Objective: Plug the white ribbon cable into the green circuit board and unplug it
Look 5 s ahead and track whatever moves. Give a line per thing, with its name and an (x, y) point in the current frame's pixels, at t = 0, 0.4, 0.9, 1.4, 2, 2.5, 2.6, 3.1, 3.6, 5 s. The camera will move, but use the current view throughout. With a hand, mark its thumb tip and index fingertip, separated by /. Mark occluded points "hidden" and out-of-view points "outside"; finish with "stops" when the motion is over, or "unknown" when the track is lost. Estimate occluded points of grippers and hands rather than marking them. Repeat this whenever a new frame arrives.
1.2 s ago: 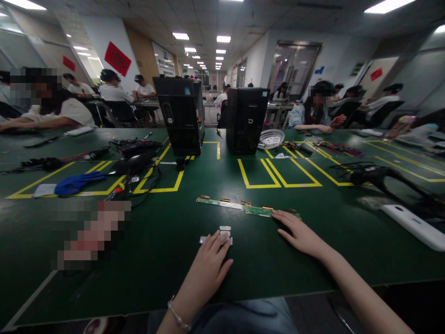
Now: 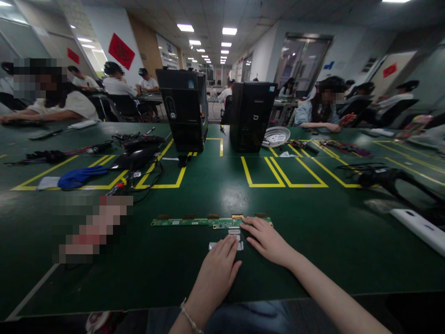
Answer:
white ribbon cable: (224, 245) (224, 245) (224, 244) (224, 244) (222, 254) (221, 253) (221, 253) (220, 252) (220, 252) (340, 213)
long green circuit board: (212, 222) (212, 222) (212, 222) (212, 222) (212, 222) (212, 222) (212, 221) (212, 221) (213, 218) (360, 215)
left hand: (236, 260)/(240, 242) (238, 260)/(240, 240) (238, 259)/(241, 240) (239, 257)/(241, 239) (235, 253)/(242, 239) (231, 252)/(241, 240) (231, 253)/(241, 239) (204, 242)/(211, 229) (195, 244)/(202, 235) (195, 245)/(203, 235)

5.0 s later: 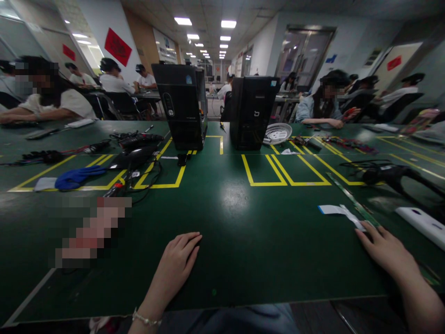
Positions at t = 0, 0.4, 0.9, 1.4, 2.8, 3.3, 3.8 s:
white ribbon cable: (343, 212) (350, 208) (351, 208) (350, 217) (346, 223) (249, 252) (200, 264)
long green circuit board: (366, 214) (371, 209) (374, 209) (382, 216) stops
left hand: (196, 247)/(203, 237) (196, 247)/(203, 237) (196, 247)/(203, 236) (196, 247)/(203, 236) (148, 222)/(148, 208) stops
right hand: (357, 229)/(362, 223) (366, 221)/(372, 220) (367, 221)/(372, 220) (366, 223)/(373, 224) (361, 230)/(360, 224) (262, 259)/(255, 235) (209, 282)/(207, 244)

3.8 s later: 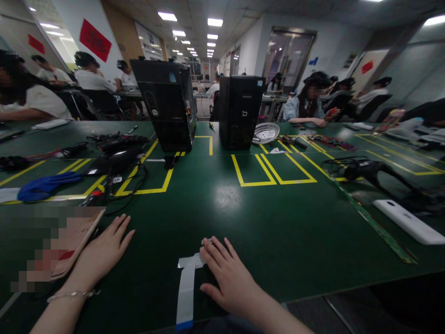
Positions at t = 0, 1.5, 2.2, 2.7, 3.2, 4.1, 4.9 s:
white ribbon cable: (189, 275) (197, 266) (198, 264) (198, 264) (198, 264) (198, 264) (219, 259)
long green circuit board: (362, 211) (362, 211) (342, 216) (330, 219) (297, 204) (209, 218) (204, 231)
left hand: (130, 233)/(130, 216) (195, 266)/(205, 251) (196, 263)/(205, 249) (196, 263)/(206, 251) (197, 264)/(206, 251) (195, 264)/(204, 248) (236, 278)/(238, 255)

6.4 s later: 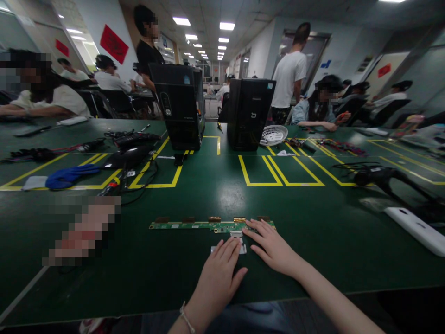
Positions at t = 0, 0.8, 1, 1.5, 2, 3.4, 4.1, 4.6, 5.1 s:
white ribbon cable: (226, 250) (224, 258) (223, 257) (222, 257) (221, 255) (345, 210) (350, 208) (351, 210) (351, 213)
long green circuit board: (213, 226) (214, 225) (214, 224) (213, 224) (217, 221) (365, 211) (369, 209) stops
left hand: (243, 268)/(243, 244) (241, 266)/(244, 243) (240, 265)/(245, 243) (214, 264)/(222, 248) (208, 264)/(214, 247) stops

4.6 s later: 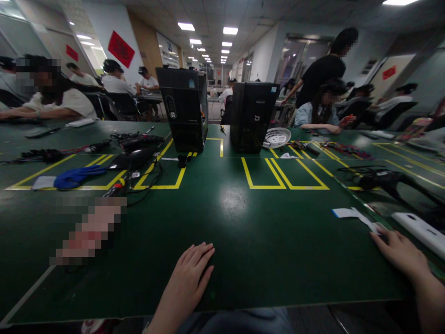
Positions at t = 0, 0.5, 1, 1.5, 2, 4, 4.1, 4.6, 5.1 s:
white ribbon cable: (356, 215) (357, 217) (345, 228) (237, 253) (212, 253) (213, 256) stops
long green circuit board: (376, 215) (376, 216) (376, 216) (376, 216) (376, 216) hidden (327, 223) (271, 210) (208, 220)
left hand: (210, 266)/(217, 249) (210, 266)/(217, 249) (209, 266)/(217, 249) (209, 265)/(217, 247) (213, 273)/(222, 257) (214, 272)/(222, 253) stops

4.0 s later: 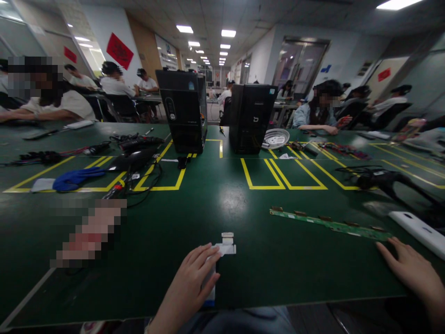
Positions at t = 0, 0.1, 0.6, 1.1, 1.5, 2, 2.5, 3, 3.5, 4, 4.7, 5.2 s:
white ribbon cable: (214, 256) (214, 256) (214, 256) (214, 257) (215, 256) (217, 249) (217, 248) (218, 248) (218, 248) (219, 248) (218, 249) (217, 257)
long green circuit board: hidden (326, 223) (270, 210) (209, 220) (208, 220) (209, 220) (207, 225) stops
left hand: (215, 273)/(223, 253) (217, 273)/(223, 253) (218, 274)/(224, 255) (217, 274)/(224, 255) (218, 272)/(224, 256) (237, 266)/(236, 244) (241, 269)/(237, 244) (243, 271)/(237, 244) (243, 272)/(237, 244) (244, 272)/(238, 243) (239, 267)/(237, 243) (232, 262)/(240, 244)

